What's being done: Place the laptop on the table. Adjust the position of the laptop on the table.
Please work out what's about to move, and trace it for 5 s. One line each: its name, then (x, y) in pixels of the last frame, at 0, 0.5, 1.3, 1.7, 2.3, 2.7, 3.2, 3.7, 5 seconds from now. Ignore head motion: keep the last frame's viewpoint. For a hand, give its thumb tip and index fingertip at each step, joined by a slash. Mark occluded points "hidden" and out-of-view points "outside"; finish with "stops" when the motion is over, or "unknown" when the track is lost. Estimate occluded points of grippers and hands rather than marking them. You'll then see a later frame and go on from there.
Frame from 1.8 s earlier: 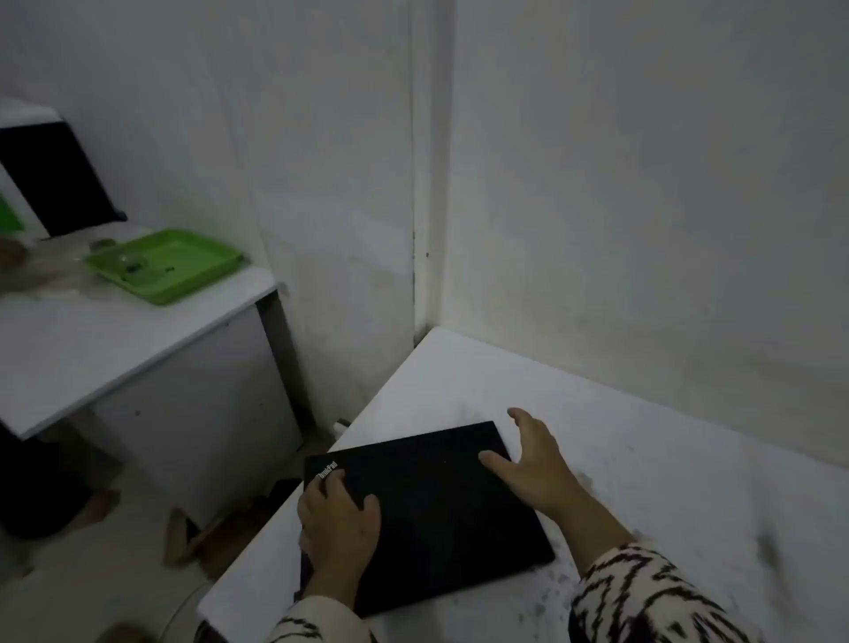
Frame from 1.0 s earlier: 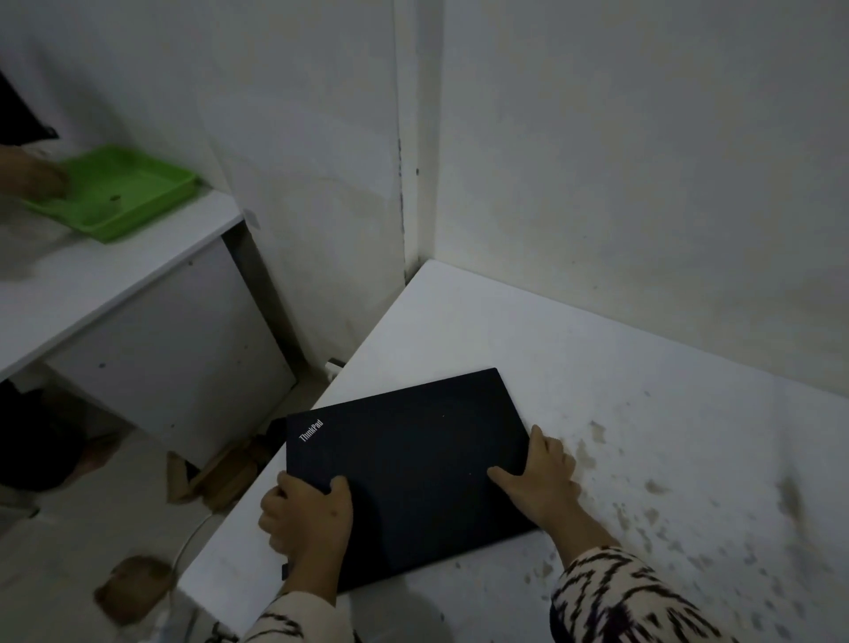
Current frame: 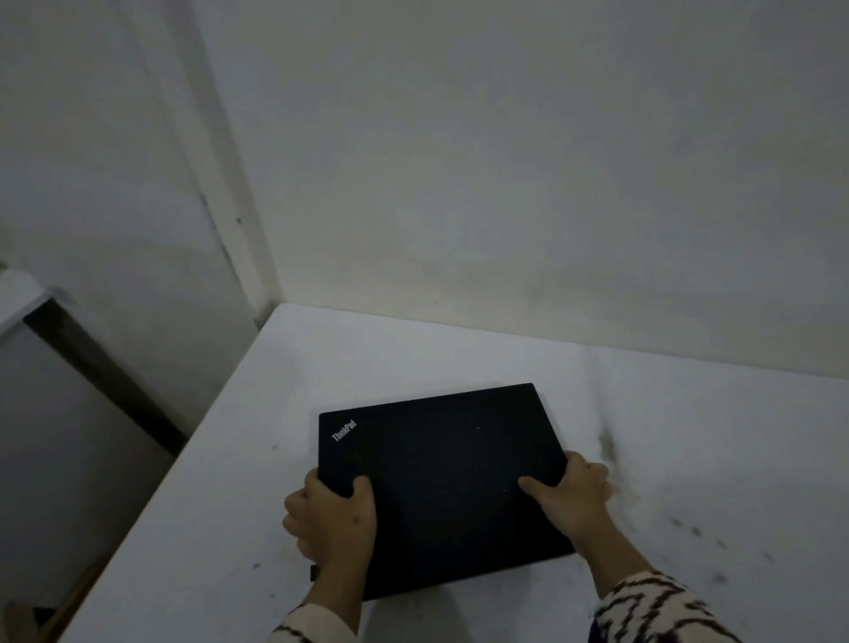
black ThinkPad laptop: (440, 484) (550, 511) (585, 507) (586, 507) (584, 503) (574, 499) (570, 494) (561, 493) (539, 511)
left hand: (356, 478)/(322, 477) (467, 491)/(434, 485) (505, 484)/(469, 478) (552, 531)/(477, 510) (580, 541)/(503, 531) (522, 492)/(476, 476) (536, 515)/(470, 499) (563, 532)/(499, 504) (506, 519)/(452, 477)
right hand: (516, 478)/(552, 463) (626, 515)/(663, 505) (658, 520)/(690, 512) (656, 504)/(688, 488) (659, 511)/(697, 505) (641, 545)/(667, 531) (637, 494)/(687, 455) (628, 477)/(638, 468) (582, 535)/(619, 544)

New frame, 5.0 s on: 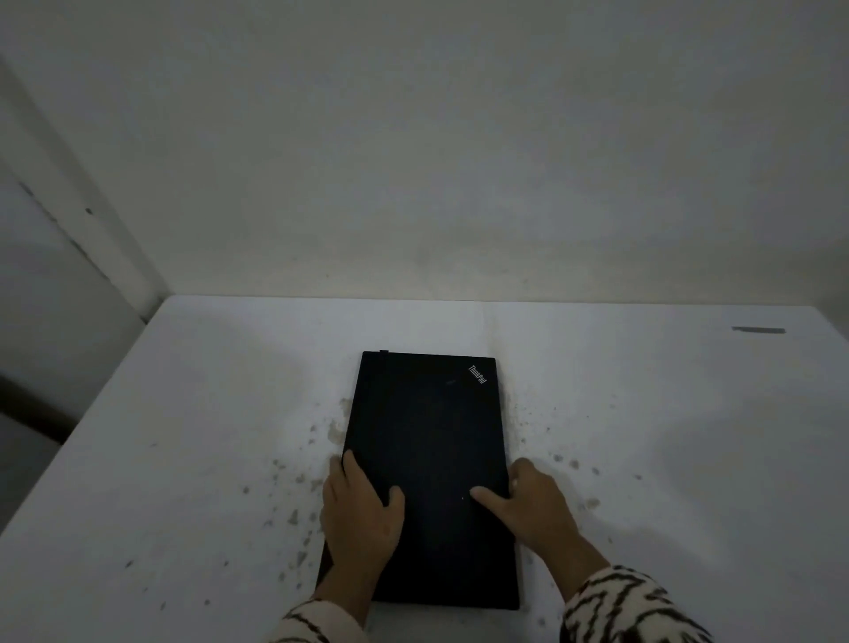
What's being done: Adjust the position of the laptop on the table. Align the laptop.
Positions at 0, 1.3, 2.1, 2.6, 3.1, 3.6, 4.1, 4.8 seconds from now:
black ThinkPad laptop: (424, 467) (431, 465) (411, 454) (413, 449) (412, 449) (423, 451) (442, 445) (442, 431)
left hand: (394, 479)/(342, 447) (358, 459)/(337, 422) (354, 481)/(307, 451) (390, 512)/(332, 487) (389, 521)/(323, 506) (365, 488)/(327, 466) (369, 452)/(344, 426) (364, 434)/(339, 430)
right hand: (467, 484)/(502, 487) (453, 494)/(499, 498) (441, 461)/(515, 436) (451, 455)/(512, 402) (459, 452)/(516, 386) (472, 468)/(533, 424) (485, 485)/(560, 459) (495, 451)/(551, 445)

